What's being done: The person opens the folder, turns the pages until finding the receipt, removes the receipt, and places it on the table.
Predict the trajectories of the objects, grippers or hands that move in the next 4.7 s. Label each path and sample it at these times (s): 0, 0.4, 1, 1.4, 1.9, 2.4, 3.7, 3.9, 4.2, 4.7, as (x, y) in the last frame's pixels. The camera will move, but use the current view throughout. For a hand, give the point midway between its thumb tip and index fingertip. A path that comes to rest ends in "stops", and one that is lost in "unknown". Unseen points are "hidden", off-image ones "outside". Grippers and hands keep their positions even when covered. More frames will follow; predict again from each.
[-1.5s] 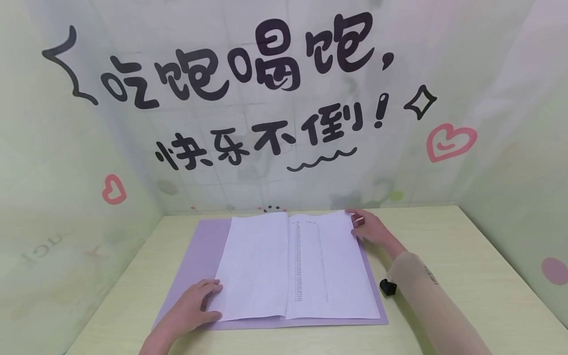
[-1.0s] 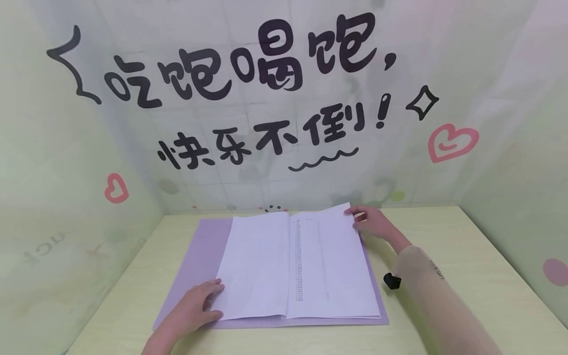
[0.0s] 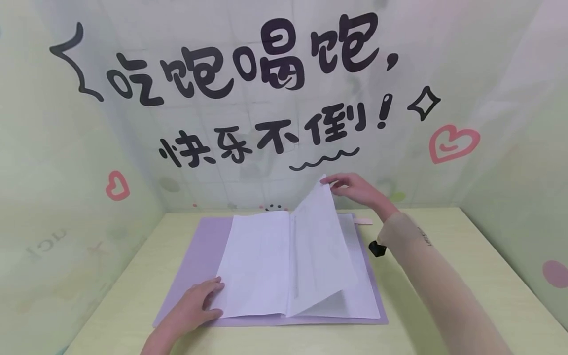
white sheet with printed chart: (319, 249) (306, 249) (277, 250) (258, 256) (249, 260) (252, 264) stops
right hand: (319, 187) (294, 181) (257, 187) (244, 203) (234, 218) (236, 230) (233, 253) stops

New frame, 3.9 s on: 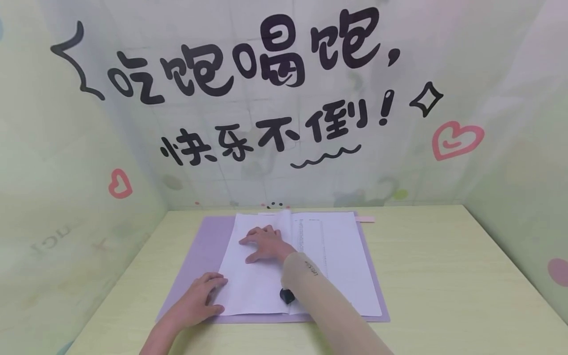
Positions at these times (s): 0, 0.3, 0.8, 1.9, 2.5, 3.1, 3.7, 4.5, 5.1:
right hand: (235, 251) (235, 251) (235, 247) (293, 211) (325, 208) (339, 211) (344, 219) (345, 225) (345, 225)

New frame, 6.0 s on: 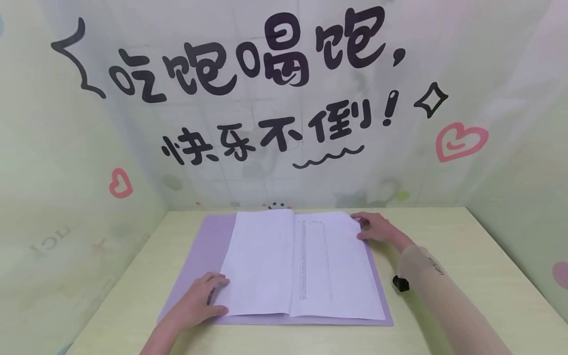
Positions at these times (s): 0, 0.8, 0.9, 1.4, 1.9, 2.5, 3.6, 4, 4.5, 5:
white sheet with printed chart: (333, 263) (333, 259) (334, 258) (332, 253) (318, 251) (291, 248) (252, 258) (255, 262) stops
right hand: (345, 226) (346, 214) (347, 212) (341, 200) (321, 188) (281, 183) (238, 216) (238, 228) (239, 232) (237, 235)

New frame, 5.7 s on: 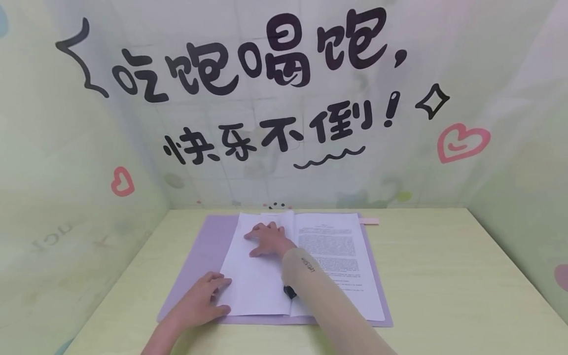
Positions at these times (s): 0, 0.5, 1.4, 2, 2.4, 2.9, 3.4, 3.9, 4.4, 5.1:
right hand: (240, 245) (247, 242) (321, 202) (346, 214) (349, 222) stops

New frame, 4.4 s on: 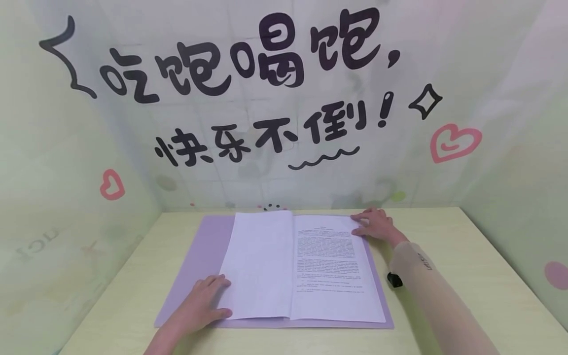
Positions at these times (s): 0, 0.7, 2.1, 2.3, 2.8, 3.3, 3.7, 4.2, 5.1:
white sheet with printed paragraphs: (333, 266) (333, 266) (332, 265) (333, 264) (333, 259) (328, 253) (316, 250) (298, 247) (257, 256)
right hand: (344, 223) (346, 223) (345, 221) (345, 221) (344, 211) (332, 193) (318, 183) (289, 178) (242, 200)

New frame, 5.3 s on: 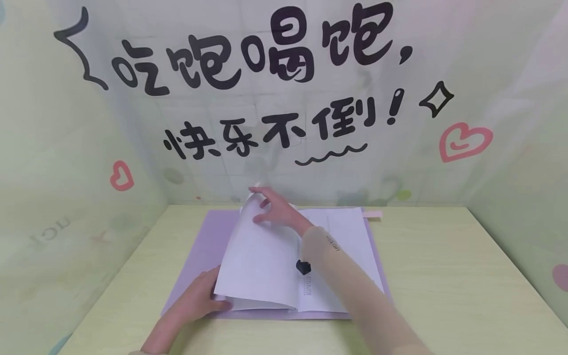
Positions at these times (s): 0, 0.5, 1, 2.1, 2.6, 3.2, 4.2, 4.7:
right hand: (243, 204) (243, 220) (245, 227) (245, 241) (245, 241) (245, 241) (259, 228) (313, 203)

